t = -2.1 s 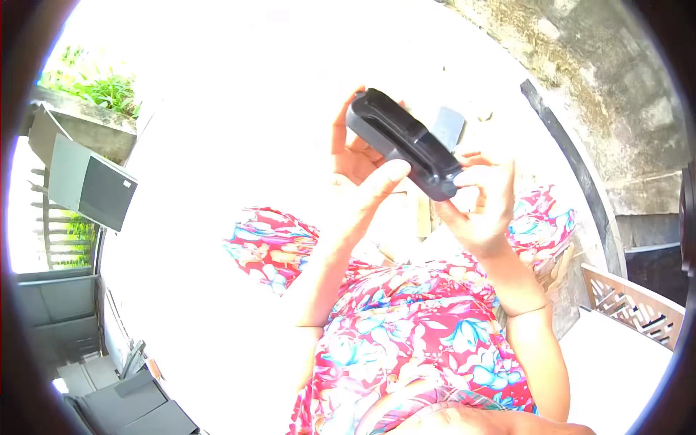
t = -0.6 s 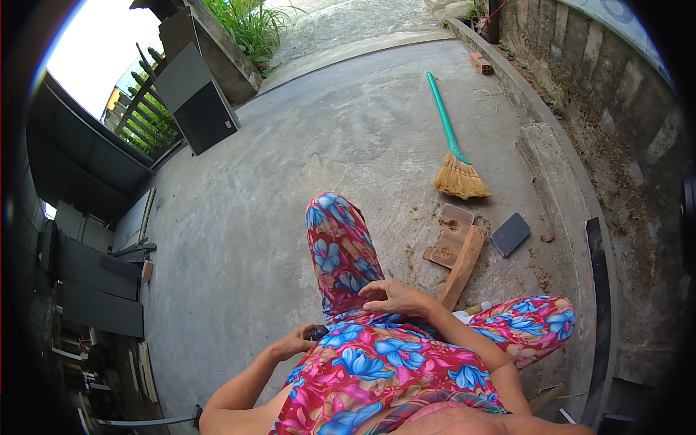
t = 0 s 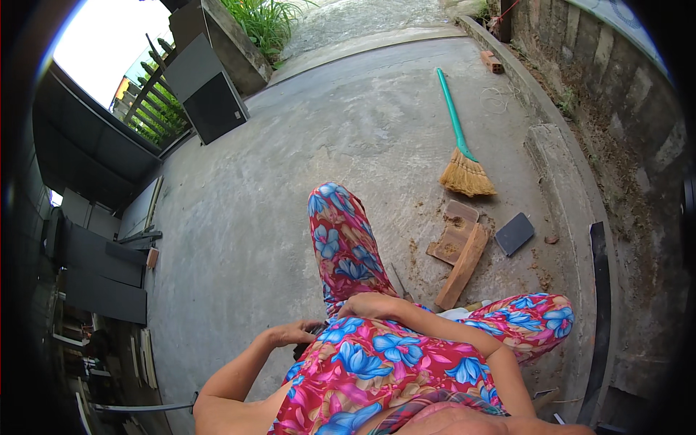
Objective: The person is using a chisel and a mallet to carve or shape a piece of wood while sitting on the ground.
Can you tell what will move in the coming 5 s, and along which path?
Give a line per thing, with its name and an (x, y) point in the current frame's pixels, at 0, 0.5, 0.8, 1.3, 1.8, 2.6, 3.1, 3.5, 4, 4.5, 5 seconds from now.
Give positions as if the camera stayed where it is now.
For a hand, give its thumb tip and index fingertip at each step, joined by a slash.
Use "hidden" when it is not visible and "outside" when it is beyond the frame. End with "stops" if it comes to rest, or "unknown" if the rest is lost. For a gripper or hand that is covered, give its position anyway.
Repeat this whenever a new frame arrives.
black plastic device: (306, 344) (299, 343) (305, 337) (316, 325) (313, 324) (333, 323) (337, 318) (338, 317) hidden hidden hidden
left hand: (322, 343)/(331, 330) (328, 338)/(328, 328) (337, 318)/(329, 307) (332, 329)/(317, 317) (326, 323)/(313, 317) (344, 346)/(351, 311) (344, 330)/(343, 308) (342, 325)/(345, 305) (347, 327)/(361, 304) (343, 310)/(344, 300) (356, 313)/(354, 292)
right hand: (344, 327)/(340, 322) (324, 335)/(323, 337) (332, 341)/(329, 341) (339, 357)/(338, 355) (346, 358)/(323, 346) (364, 326)/(349, 316) (367, 329)/(358, 321) (369, 332)/(364, 326) (372, 327)/(358, 318) (372, 319)/(360, 309) (384, 293)/(377, 280)

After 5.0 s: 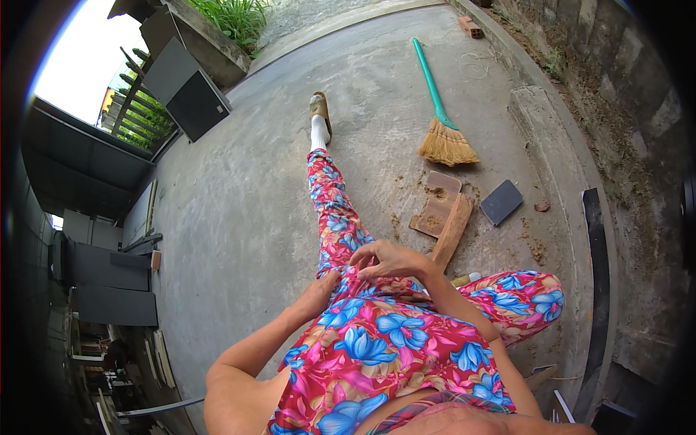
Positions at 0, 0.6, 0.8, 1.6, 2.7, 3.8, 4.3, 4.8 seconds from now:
long wooden block mallet: (452, 232) (452, 232) (452, 232) (452, 232) (455, 237) (449, 237) (449, 231) (431, 205)
left hand: (339, 298)/(336, 277) (330, 301)/(333, 283) (326, 307)/(331, 299) (328, 316)/(327, 301) (349, 297)/(364, 270) (415, 262)/(421, 245) (439, 253)/(443, 249) (426, 225)/(423, 219)
right hand: (357, 280)/(352, 266) (365, 256)/(361, 246) (367, 250)/(365, 242) (408, 229)/(411, 229) (434, 238)/(441, 236) (432, 246)/(456, 244) (437, 237)/(449, 238) (433, 228)/(448, 227)

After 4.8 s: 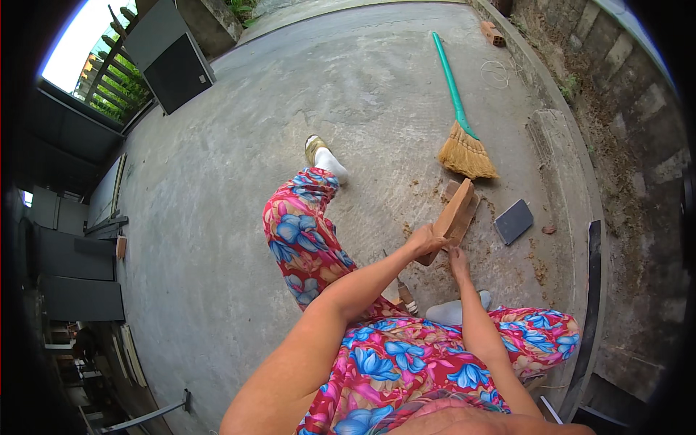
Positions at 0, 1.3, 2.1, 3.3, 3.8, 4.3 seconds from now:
long wooden block mallet: (447, 221) (467, 233) (465, 234) (456, 206) (426, 200) (429, 219)
flat carved wooden board: (458, 215) (448, 215) stops
left hand: (444, 242)/(436, 233) (437, 258)/(449, 243) (431, 242)/(436, 227) (444, 225)/(441, 224) (416, 193)/(406, 189) (423, 214)/(411, 205)
right hand: (445, 244)/(455, 240) (457, 239)/(460, 242) (454, 241)/(460, 246) (465, 212)/(443, 213) (391, 273)/(393, 265) (442, 223)/(406, 242)

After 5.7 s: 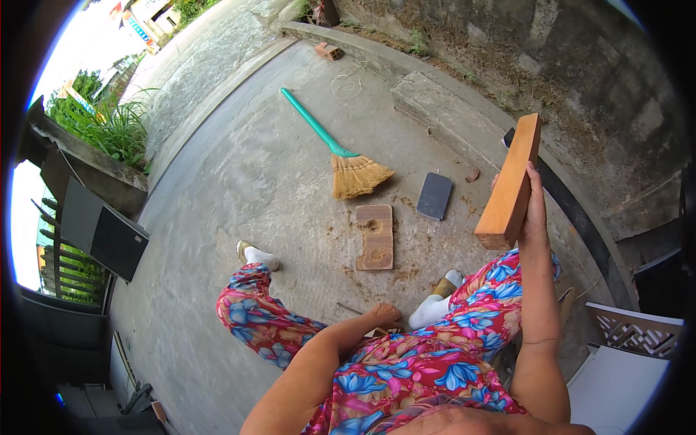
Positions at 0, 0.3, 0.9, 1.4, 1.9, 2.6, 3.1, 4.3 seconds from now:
long wooden block mallet: (511, 183) (501, 186) (495, 189) (484, 192) (473, 192) (447, 202) (436, 206) (378, 220)
wood-handled chisel: (364, 315) (367, 319) (343, 246) (356, 254) (356, 255) (335, 243) stops
left hand: (396, 327)/(393, 318) (391, 335)/(395, 324) (345, 239)/(337, 233) (355, 248)/(345, 244) (361, 251)/(351, 247) (336, 240)/(327, 236) (340, 246)/(331, 241) (347, 243)/(340, 240)
right hand: (530, 161)/(508, 163) (521, 164)/(499, 168) (506, 170)/(488, 171) (489, 179)/(478, 179) (472, 186)/(467, 184) (445, 209)/(446, 188) (434, 221)/(440, 186) (402, 247)/(388, 200)

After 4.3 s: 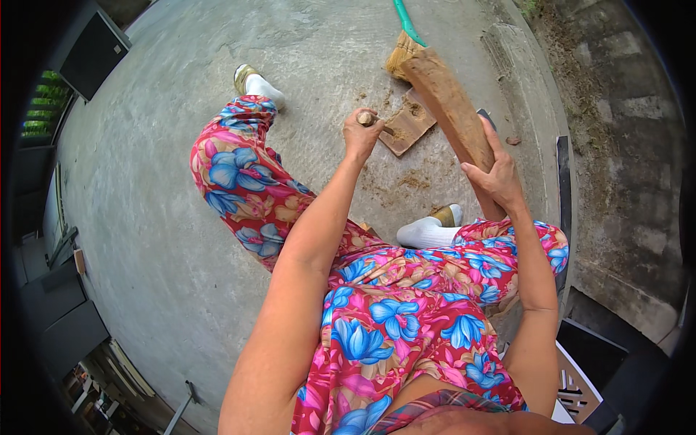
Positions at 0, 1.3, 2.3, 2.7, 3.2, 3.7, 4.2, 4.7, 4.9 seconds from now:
long wooden block mallet: (458, 125) (392, 124) (395, 129) (399, 122) (396, 133) (401, 123) (465, 124) (450, 116) (408, 141)
wood-handled chisel: (373, 122) hidden hidden (368, 127) (359, 126) (370, 124) (378, 124) (384, 126) (385, 127)
left hand: (381, 122)/(375, 115) (388, 118)/(383, 116) (374, 118)/(369, 114) (380, 121)/(373, 119) (379, 123)/(373, 120) (384, 119)/(378, 116) (389, 124)/(382, 120) (392, 131)/(385, 121) (391, 134)/(382, 124)
right hand: (464, 166)/(481, 115) (416, 151)/(403, 98) (412, 160)/(402, 111) (419, 148)/(414, 98) (412, 159)/(410, 109) (420, 157)/(426, 105) (464, 149)/(482, 109) (453, 160)/(473, 111) (429, 176)/(435, 126)

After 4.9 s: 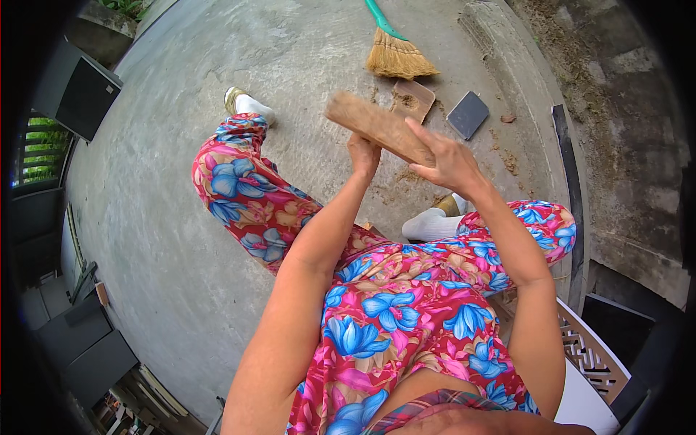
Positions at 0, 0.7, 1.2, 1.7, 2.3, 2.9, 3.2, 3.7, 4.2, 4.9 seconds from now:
long wooden block mallet: (396, 136) (438, 102) (422, 118) (399, 116) (412, 121) (416, 118) (407, 115) (419, 127) (429, 117) (445, 106)
wood-handled chisel: (377, 126) (381, 126) (374, 120) (366, 119) (372, 115) (376, 113) (376, 113) (377, 109) (390, 107) (398, 103)
left hand: (385, 132)/(374, 123) (387, 129)/(378, 117) (380, 126)/(374, 113) (385, 118)/(380, 105) (389, 118)/(383, 109) (383, 116)/(380, 105) (391, 116)/(388, 104) (394, 107)/(385, 99) (400, 101)/(396, 90) (415, 99)/(414, 92)
right hand: (422, 167)/(420, 118) (442, 136)/(457, 88) (431, 147)/(437, 102) (416, 153)/(421, 101) (421, 148)/(427, 104) (422, 143)/(431, 100) (418, 140)/(427, 95) (422, 145)/(432, 105) (429, 134)/(445, 98) (446, 125)/(468, 98)

